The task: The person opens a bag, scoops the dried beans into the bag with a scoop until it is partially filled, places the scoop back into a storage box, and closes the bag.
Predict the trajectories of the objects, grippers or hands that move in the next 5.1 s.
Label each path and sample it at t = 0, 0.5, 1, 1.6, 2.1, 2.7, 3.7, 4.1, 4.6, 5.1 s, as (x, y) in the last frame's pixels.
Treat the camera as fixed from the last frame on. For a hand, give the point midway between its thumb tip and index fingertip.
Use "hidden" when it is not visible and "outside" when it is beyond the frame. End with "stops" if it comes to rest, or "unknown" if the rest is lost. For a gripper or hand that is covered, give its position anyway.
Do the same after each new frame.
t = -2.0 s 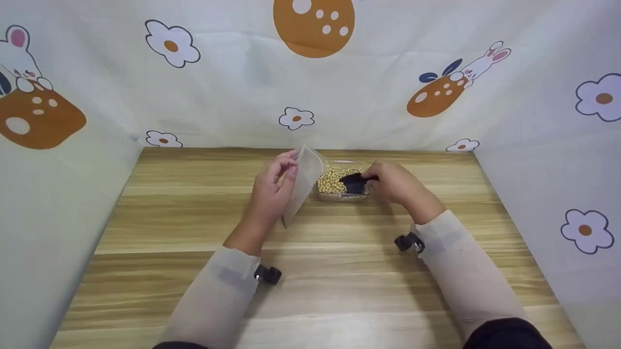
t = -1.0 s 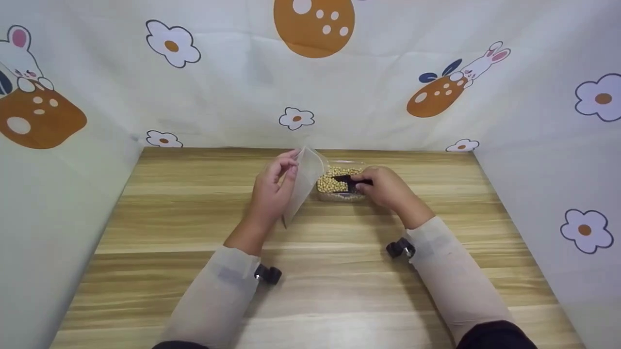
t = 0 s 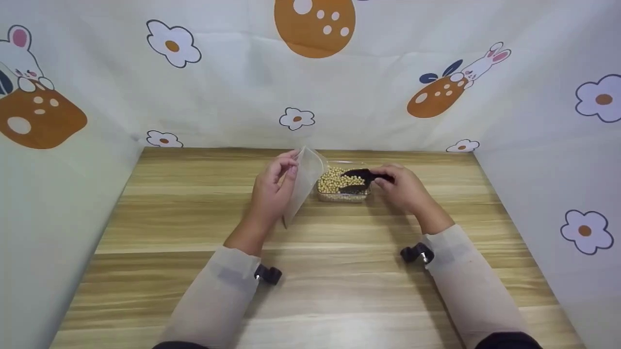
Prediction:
black plastic scoop: (361, 178) (362, 171) (364, 157) (339, 151) (333, 150) (345, 152) (359, 159) (358, 165) (357, 170) (353, 173)
right hand: (369, 178) (372, 172) (375, 159) (353, 150) (342, 147) (358, 150) (369, 159) (368, 163) (365, 167) (360, 172)

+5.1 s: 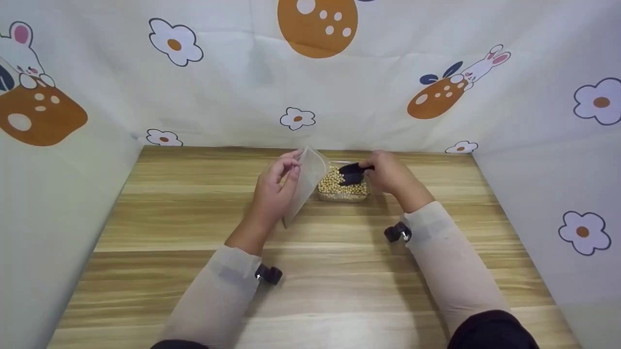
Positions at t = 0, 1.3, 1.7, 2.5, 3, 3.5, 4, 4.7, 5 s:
black plastic scoop: (353, 174) (347, 175) (355, 174) (360, 163) (358, 149) (340, 154) (334, 153) (342, 153) (351, 153)
right hand: (360, 172) (352, 174) (363, 171) (371, 165) (370, 151) (353, 152) (345, 150) (354, 151) (365, 152)

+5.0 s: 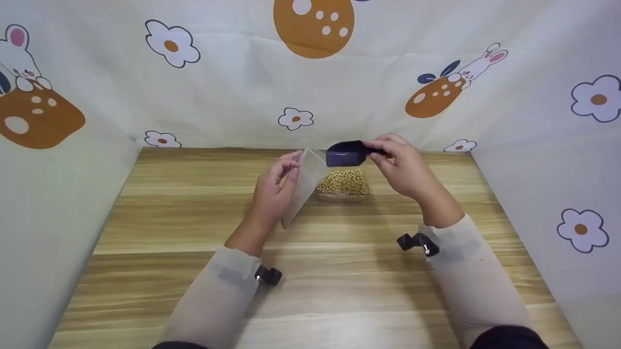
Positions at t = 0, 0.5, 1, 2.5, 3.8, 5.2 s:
black plastic scoop: (349, 153) (362, 159) (364, 171) (355, 182) (346, 183) (365, 163)
right hand: (363, 152) (373, 158) (375, 171) (363, 180) (349, 184) (375, 165)

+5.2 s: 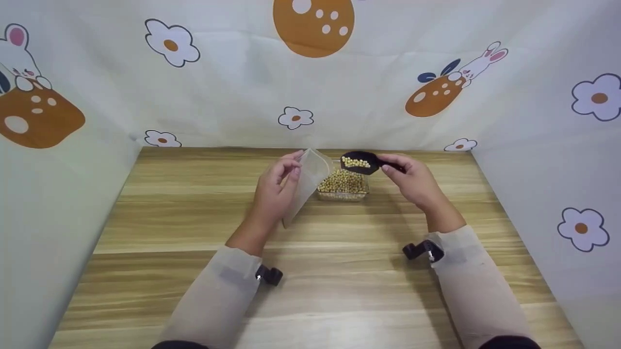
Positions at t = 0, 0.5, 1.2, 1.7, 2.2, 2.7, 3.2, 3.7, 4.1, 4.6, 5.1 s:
black plastic scoop: (365, 162) (354, 153) (334, 151) (336, 151) (355, 146) (360, 150) (358, 162) (356, 167) (353, 170) (348, 173) (343, 174)
right hand: (376, 165) (367, 154) (348, 148) (348, 149) (367, 145) (370, 149) (368, 159) (364, 162) (361, 167) (355, 170) (347, 173)

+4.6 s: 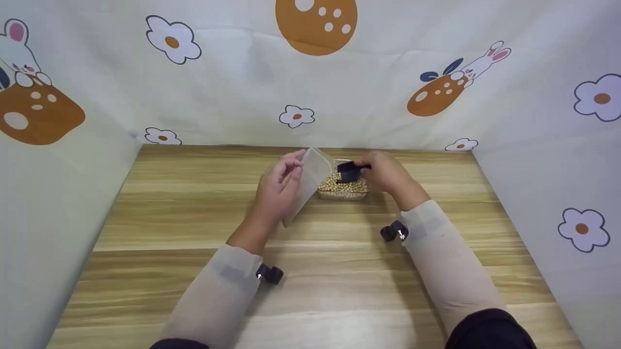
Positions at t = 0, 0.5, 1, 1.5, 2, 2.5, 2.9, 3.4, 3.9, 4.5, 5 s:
black plastic scoop: (349, 172) (344, 172) (345, 172) (353, 171) (359, 162) (359, 152) (354, 147) (336, 155) (333, 155) (338, 152) (360, 156)
right hand: (356, 169) (347, 172) (351, 171) (362, 169) (369, 165) (370, 155) (366, 150) (350, 153) (345, 151) (351, 149) (373, 155)

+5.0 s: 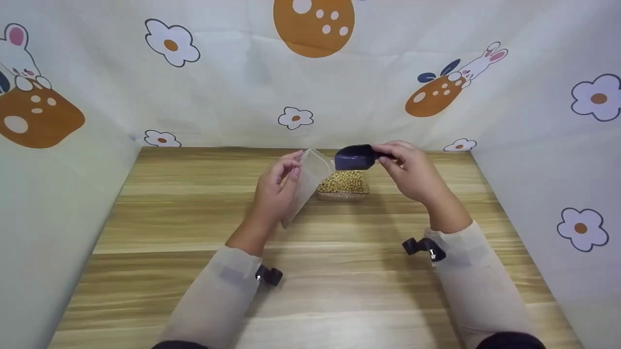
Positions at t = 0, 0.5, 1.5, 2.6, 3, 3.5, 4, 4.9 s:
black plastic scoop: (359, 157) (365, 168) (360, 180) (345, 184) (342, 183) (347, 182) (353, 178) (362, 158)
right hand: (371, 156) (377, 167) (368, 179) (349, 185) (347, 185) (355, 182) (363, 177) (373, 160)

